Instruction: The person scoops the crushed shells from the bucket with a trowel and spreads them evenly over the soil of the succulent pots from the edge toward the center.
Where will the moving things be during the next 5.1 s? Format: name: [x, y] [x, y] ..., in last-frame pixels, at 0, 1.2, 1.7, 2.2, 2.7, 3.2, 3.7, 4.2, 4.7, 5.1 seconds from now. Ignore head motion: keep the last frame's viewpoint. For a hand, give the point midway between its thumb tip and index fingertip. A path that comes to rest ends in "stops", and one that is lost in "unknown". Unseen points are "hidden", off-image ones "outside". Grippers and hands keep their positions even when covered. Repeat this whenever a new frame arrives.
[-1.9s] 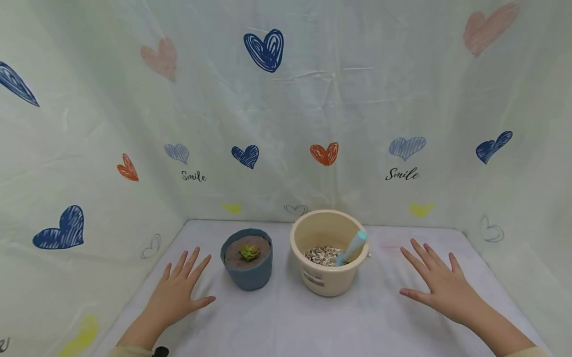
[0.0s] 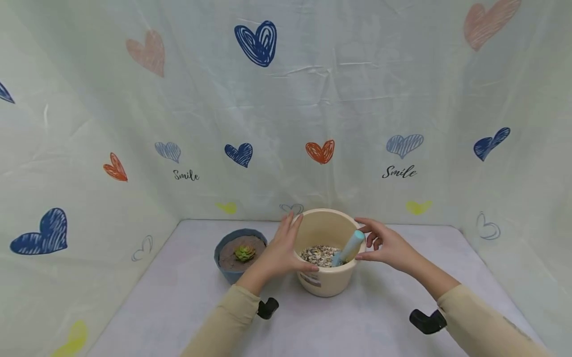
light blue trowel: [346, 251] [343, 248] [339, 247] [340, 244] [332, 243] [332, 242] stops
right hand: [354, 240] [347, 240] [343, 239] [343, 236] [338, 237] [336, 235] [335, 234] [333, 236] stops

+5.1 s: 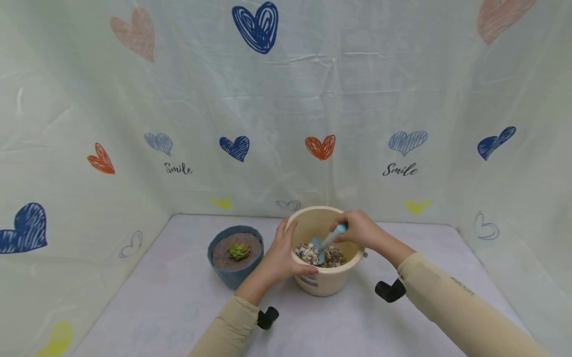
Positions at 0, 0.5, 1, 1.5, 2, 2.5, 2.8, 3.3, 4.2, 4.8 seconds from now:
light blue trowel: [326, 242] [323, 246] [323, 245] [328, 243] [333, 242] [336, 242] [338, 243] [339, 242] [340, 230] [316, 227]
right hand: [331, 238] [325, 243] [327, 240] [336, 236] [346, 234] [353, 236] [357, 236] [361, 237] [365, 224] [341, 219]

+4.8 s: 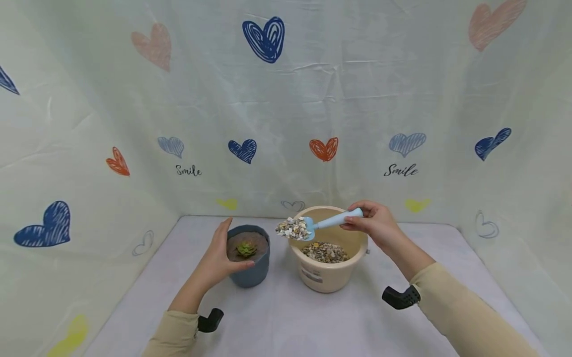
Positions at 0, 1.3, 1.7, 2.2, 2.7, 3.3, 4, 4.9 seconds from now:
light blue trowel: [320, 225] [282, 234] [279, 235] [277, 236] [274, 237] [269, 240] [267, 240] [264, 239]
blue pot with succulent: [247, 256] [245, 257] [250, 257] [254, 258] [255, 259] [256, 261] stops
left hand: [238, 241] [229, 248] [234, 251] [239, 254] [240, 255] [241, 258] [243, 259] [243, 264]
right hand: [344, 217] [304, 224] [299, 225] [296, 225] [291, 225] [285, 227] [279, 224] [272, 221]

